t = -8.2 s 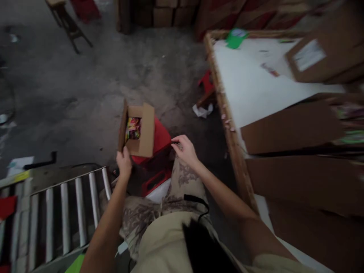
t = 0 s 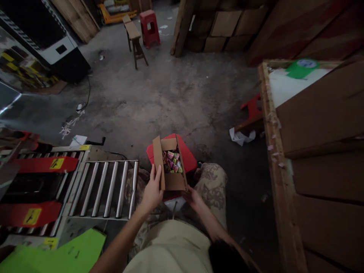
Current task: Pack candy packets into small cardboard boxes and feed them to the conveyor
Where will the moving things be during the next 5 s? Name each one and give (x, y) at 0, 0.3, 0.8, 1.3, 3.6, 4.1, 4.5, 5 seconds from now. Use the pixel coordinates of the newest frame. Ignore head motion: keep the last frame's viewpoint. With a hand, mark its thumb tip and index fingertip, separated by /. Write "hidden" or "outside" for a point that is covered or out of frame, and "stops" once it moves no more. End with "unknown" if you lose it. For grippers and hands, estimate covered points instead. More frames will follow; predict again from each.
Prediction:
small cardboard candy box: (171, 164) (168, 156) (181, 159) (122, 178) hidden hidden hidden hidden
small cardboard candy box: hidden hidden hidden hidden hidden hidden (326, 217) (177, 161)
left hand: (161, 188)/(160, 165) (163, 181)/(166, 171) (165, 163)/(171, 164) (110, 192)/(125, 180) outside outside (182, 187)/(191, 191) (163, 175)/(167, 173)
right hand: (187, 176)/(186, 176) (162, 174)/(177, 158) (190, 171)/(197, 152) (135, 204)/(129, 166) unknown

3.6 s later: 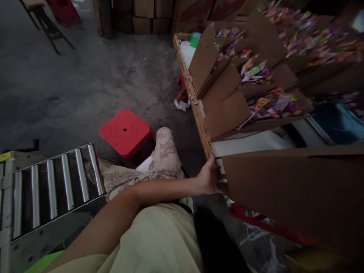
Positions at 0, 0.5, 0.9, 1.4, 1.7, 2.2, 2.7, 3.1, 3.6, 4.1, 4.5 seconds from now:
small cardboard candy box: (296, 197) (288, 171) (195, 102) (127, 125) (126, 123) (114, 119) (116, 120) (116, 118) (118, 124) (121, 124) (125, 124)
pink candy packet: hidden hidden hidden (124, 94) (124, 94) (124, 94) (127, 94) (115, 96) hidden hidden hidden
left hand: (211, 154)/(232, 167) (188, 146)/(196, 149) (134, 139)/(141, 138) (125, 149)/(128, 146) (126, 147)/(131, 146) (115, 142)/(108, 133) (120, 138)/(124, 135) (119, 135)/(121, 130) (122, 128)/(114, 118) (123, 127)/(102, 113) (120, 122)/(108, 111)

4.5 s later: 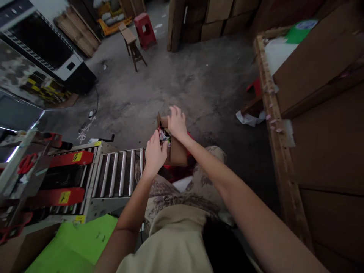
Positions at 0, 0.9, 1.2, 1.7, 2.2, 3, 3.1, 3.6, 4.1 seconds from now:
small cardboard candy box: (172, 143) (156, 143) (155, 144) (166, 138) (170, 140) (166, 143) (166, 141) (166, 141) (178, 133)
right hand: (169, 117)/(169, 109) (170, 147)/(169, 145) (167, 146)/(170, 141) (168, 152)/(171, 136) (184, 150)/(172, 145) (165, 141)/(168, 129) (167, 141)/(168, 130) (162, 151)/(166, 134) (184, 137)/(186, 119)

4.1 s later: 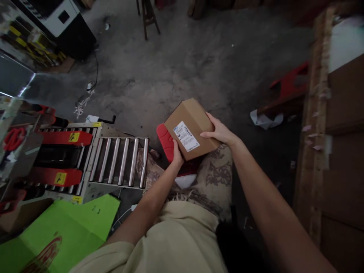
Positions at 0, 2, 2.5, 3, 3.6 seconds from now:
small cardboard candy box: hidden outside outside (183, 151) (187, 145)

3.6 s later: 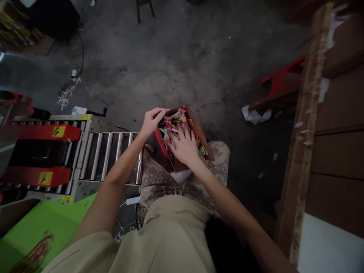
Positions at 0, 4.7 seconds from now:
small cardboard candy box: (337, 196) (180, 134)
right hand: (167, 143)/(168, 130) (203, 161)/(200, 163)

